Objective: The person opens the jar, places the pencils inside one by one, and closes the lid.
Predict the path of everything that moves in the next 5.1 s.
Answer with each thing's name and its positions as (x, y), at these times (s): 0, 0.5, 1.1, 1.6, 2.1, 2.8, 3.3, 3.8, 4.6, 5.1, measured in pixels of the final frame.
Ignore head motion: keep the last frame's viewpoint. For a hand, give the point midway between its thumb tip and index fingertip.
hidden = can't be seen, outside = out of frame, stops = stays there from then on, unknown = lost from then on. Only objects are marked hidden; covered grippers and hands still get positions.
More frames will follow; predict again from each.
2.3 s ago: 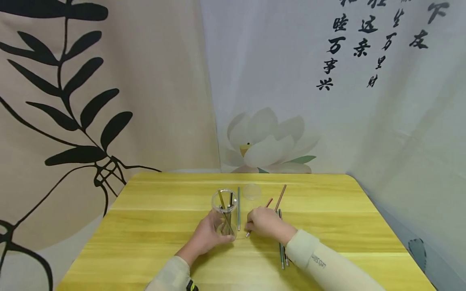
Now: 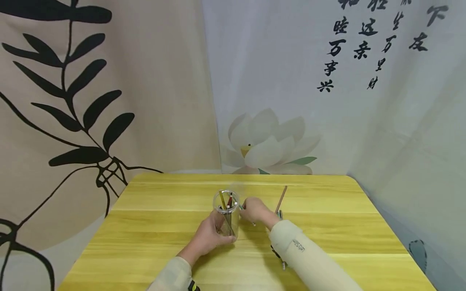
teal pencil: (241, 208) (255, 159) (239, 186) (226, 207) stops
red striped pencil: (280, 200) (280, 200) (280, 200) (278, 203) (277, 202) (258, 228) (268, 169) (236, 217) hidden hidden
black pencil: (281, 217) (281, 217) (281, 217) (281, 217) (281, 217) (281, 217) (281, 217) (281, 217) (281, 217) (303, 247)
right hand: (239, 212) (241, 168) (235, 182) (282, 193) (277, 196) (247, 219) (249, 152) (222, 194) (270, 204) (285, 221)

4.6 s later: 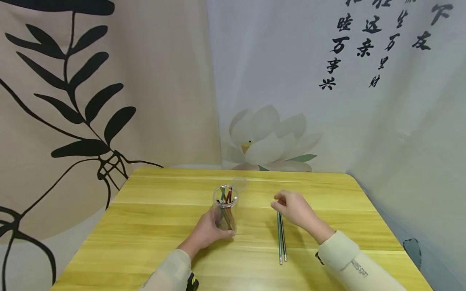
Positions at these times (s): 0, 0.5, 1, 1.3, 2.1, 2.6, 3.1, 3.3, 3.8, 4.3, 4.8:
black pencil: (283, 234) (290, 237) (302, 230) (294, 190) (235, 224) hidden hidden hidden hidden hidden hidden
teal pencil: (280, 237) (280, 237) (280, 237) (280, 237) (280, 237) (280, 237) (286, 242) (274, 213) (260, 181) (234, 208) (233, 214)
right hand: (267, 199) (282, 217) (282, 196) (263, 154) (221, 201) (263, 198) (263, 216) (259, 198) (255, 167) (227, 198) (245, 188)

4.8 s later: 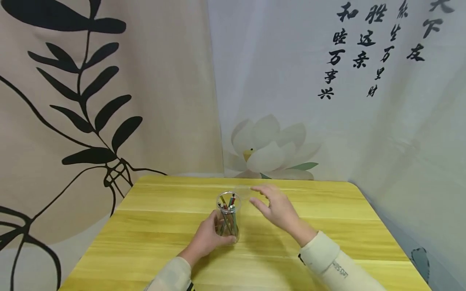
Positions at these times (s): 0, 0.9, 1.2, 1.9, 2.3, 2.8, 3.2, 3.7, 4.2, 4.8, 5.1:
clear plastic jar: (228, 217) (229, 217) (228, 217) (234, 218) (240, 222) (240, 228) (239, 229) (241, 230) stops
clear round jar lid: (242, 193) (242, 196) (258, 223) (259, 189) (248, 201) (239, 209) (238, 210) (241, 209) stops
left hand: (227, 227) (229, 230) (228, 231) (231, 229) (235, 230) (239, 233) (238, 236) (244, 235) stops
right hand: (246, 194) (233, 200) (250, 225) (250, 191) (239, 202) (229, 211) (227, 213) (231, 206) (237, 215) (233, 214) (236, 217)

